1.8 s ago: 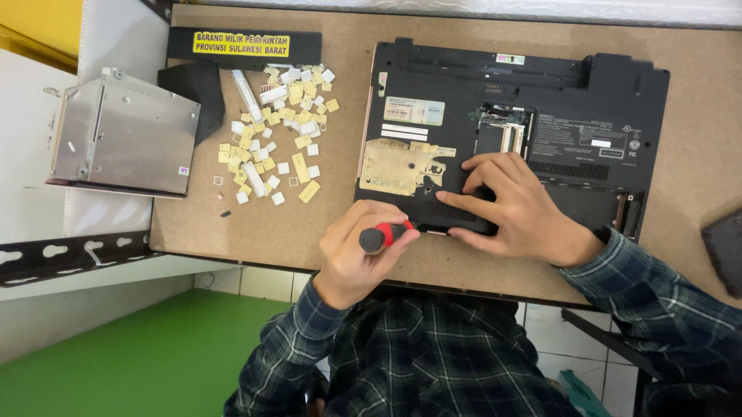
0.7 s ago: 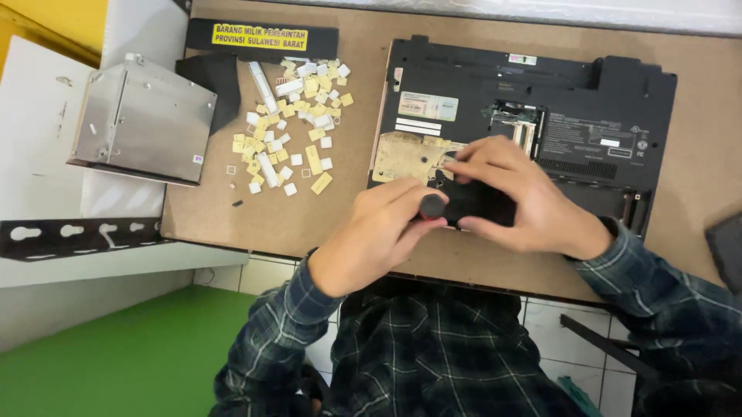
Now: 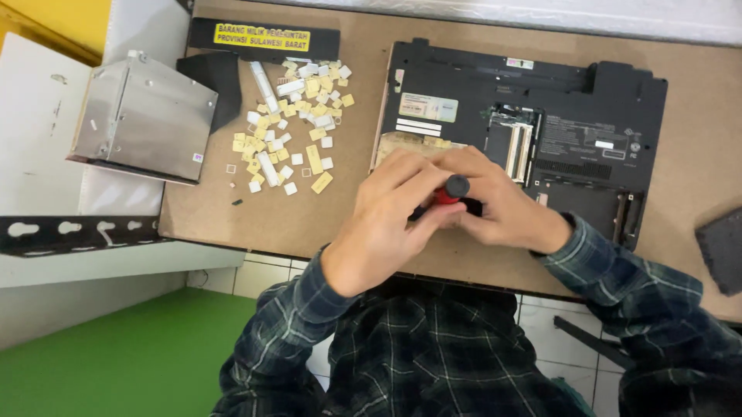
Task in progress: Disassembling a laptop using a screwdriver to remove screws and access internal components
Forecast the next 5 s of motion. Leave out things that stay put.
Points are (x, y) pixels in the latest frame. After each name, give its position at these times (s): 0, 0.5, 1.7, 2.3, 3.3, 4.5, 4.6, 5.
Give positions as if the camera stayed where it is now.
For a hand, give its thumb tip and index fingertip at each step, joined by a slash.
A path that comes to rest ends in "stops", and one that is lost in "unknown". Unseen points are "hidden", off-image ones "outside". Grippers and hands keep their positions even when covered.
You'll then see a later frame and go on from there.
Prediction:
red and black screwdriver: (451, 191) (454, 200) (457, 206) (443, 206) (451, 207) (445, 209) (442, 206) (450, 213)
left hand: (456, 201)/(452, 181) (473, 215)/(465, 189) (452, 212)/(472, 180) (468, 230)/(460, 170) (448, 212)/(473, 174) (449, 212)/(468, 188) (466, 218)/(466, 175) (459, 216)/(472, 203)
right hand: (439, 212)/(422, 198) (444, 217)/(422, 197) (448, 221)/(436, 223) (448, 216)/(431, 212) (458, 205)/(443, 219) (456, 209)/(433, 216) (449, 219)/(431, 211) (451, 223)/(419, 222)

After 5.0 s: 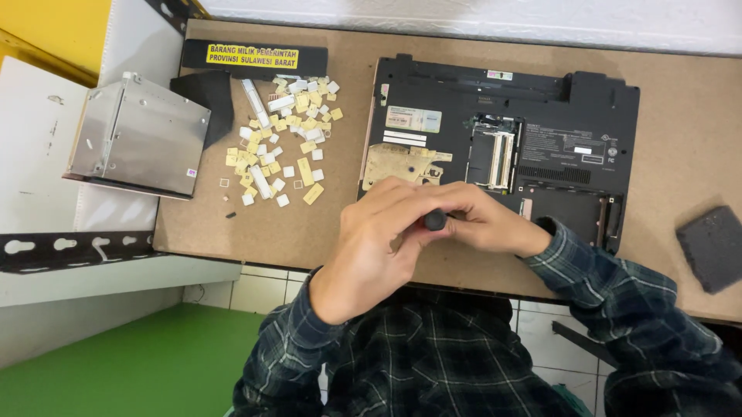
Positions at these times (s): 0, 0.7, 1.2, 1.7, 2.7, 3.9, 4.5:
red and black screwdriver: (432, 220) (438, 208) (418, 219) (417, 217) (343, 217) (198, 209) (206, 201)
left hand: (441, 222)/(452, 210) (435, 217)/(446, 212) (440, 224)/(443, 211) (432, 225)/(437, 216) (367, 225)/(347, 206) (224, 216)/(215, 207) (236, 193)/(232, 186)
right hand: (433, 229)/(404, 229) (432, 227)/(431, 234) (429, 223)/(416, 231) (421, 226)/(404, 211) (436, 236)/(414, 200) (454, 174)/(450, 163) (456, 169)/(449, 165)

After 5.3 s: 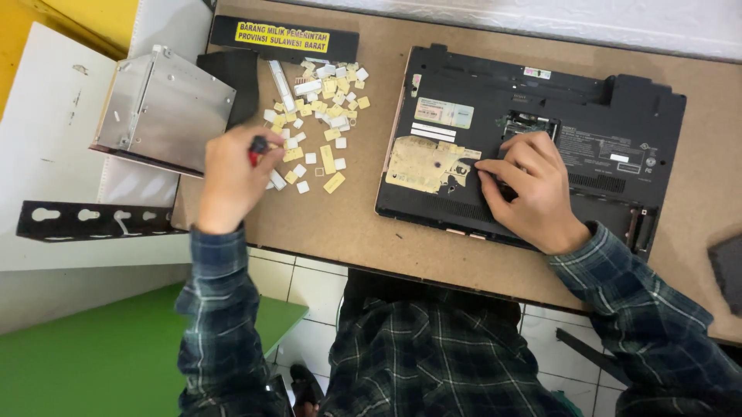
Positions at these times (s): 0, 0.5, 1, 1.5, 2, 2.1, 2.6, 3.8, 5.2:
red and black screwdriver: (256, 151) (307, 127) (311, 145) (424, 242) (451, 240) (453, 237) (464, 234) (452, 258) (453, 268)
left hand: (287, 151)/(282, 144) (318, 128)/(320, 123) (331, 144)/(339, 124) (468, 226)/(472, 175) (488, 223)/(500, 181) (491, 217)/(502, 174) (504, 214)/(515, 164) (503, 243)/(561, 237) (487, 253)/(499, 226)
right hand: (486, 167)/(480, 168) (485, 169)/(482, 169) (520, 147)/(517, 145) (488, 227)/(476, 224) (494, 228)/(491, 226) (500, 222)/(497, 222) (515, 217)/(508, 212) (555, 148)/(550, 155) (551, 223)/(544, 216)

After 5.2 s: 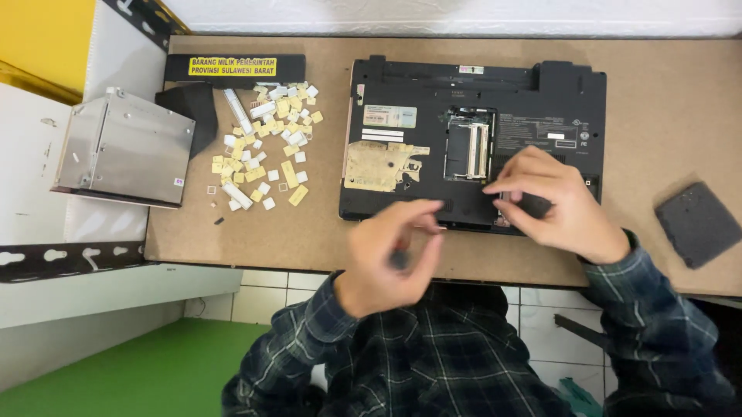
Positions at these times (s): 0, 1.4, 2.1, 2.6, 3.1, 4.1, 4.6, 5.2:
red and black screwdriver: (400, 254) (454, 187) (458, 190) (468, 204) (457, 214) (460, 212) stops
left hand: (430, 235)/(434, 208) (471, 201)/(463, 179) (472, 202)/(462, 184) (471, 218)/(469, 192) (482, 235)/(469, 202) (484, 221)/(475, 202) stops
right hand: (493, 202)/(485, 196) (445, 230)/(448, 218) (447, 224)/(449, 214) (465, 226)/(452, 213) (452, 231)/(446, 222) (456, 233)/(448, 219) stops

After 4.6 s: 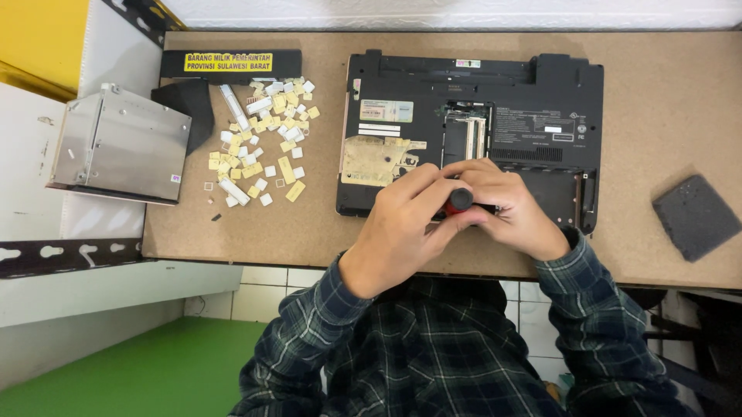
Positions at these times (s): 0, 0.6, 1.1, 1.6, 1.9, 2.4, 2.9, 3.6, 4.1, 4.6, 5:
red and black screwdriver: (458, 203) (460, 205) (462, 208) (462, 215) (462, 210) (456, 207) (468, 199) (447, 203) (437, 196) stops
left hand: (478, 211)/(468, 192) (480, 213)/(470, 194) (478, 215)/(468, 199) (479, 218)/(471, 202) (478, 217)/(469, 200) (473, 224)/(464, 194) (464, 214)/(473, 189) (462, 213)/(461, 191) (452, 202)/(448, 185) (453, 203)/(452, 187) (455, 207)/(454, 189)
right hand: (457, 222)/(445, 210) (457, 223)/(444, 210) (460, 224)/(447, 214) (460, 225)/(448, 217) (459, 222)/(448, 213) (449, 228)/(448, 215) (457, 217)/(444, 200) (481, 205)/(470, 186) (474, 197)/(467, 184) stops

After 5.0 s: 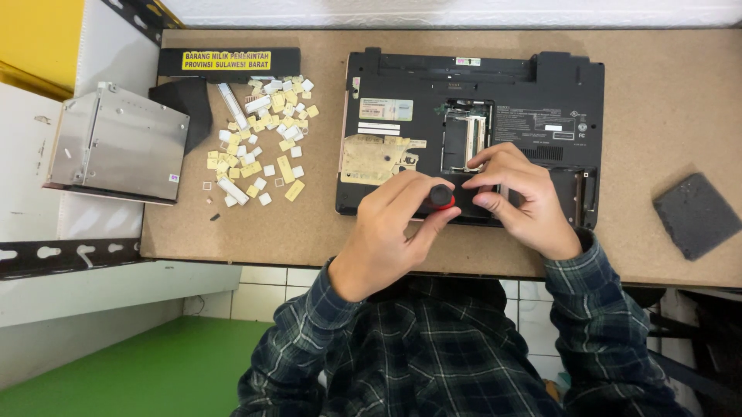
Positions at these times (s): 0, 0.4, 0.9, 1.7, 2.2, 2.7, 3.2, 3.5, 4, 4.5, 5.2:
red and black screwdriver: (441, 199) (461, 206) (476, 218) (471, 210) (475, 215) (473, 208) (475, 213) (466, 214) (473, 213) (463, 217) (477, 213)
left hand: (455, 207)/(454, 189) (471, 214)/(470, 195) (490, 223)/(487, 194) (494, 227)/(494, 177) (504, 228)/(495, 182) (498, 213)/(480, 183) (483, 209)/(478, 192) (491, 212)/(473, 191) (497, 213)/(485, 183) (497, 212)/(485, 186) (490, 209)/(486, 184)
right hand: (471, 199)/(466, 186) (464, 220)/(444, 198) (451, 235)/(449, 221) (463, 212)/(451, 208) (477, 230)/(453, 225) (475, 219)/(456, 214) (465, 210)/(438, 209) (466, 222)/(448, 218) (477, 221)/(449, 207) (474, 213)/(446, 206) (484, 220)/(445, 205)

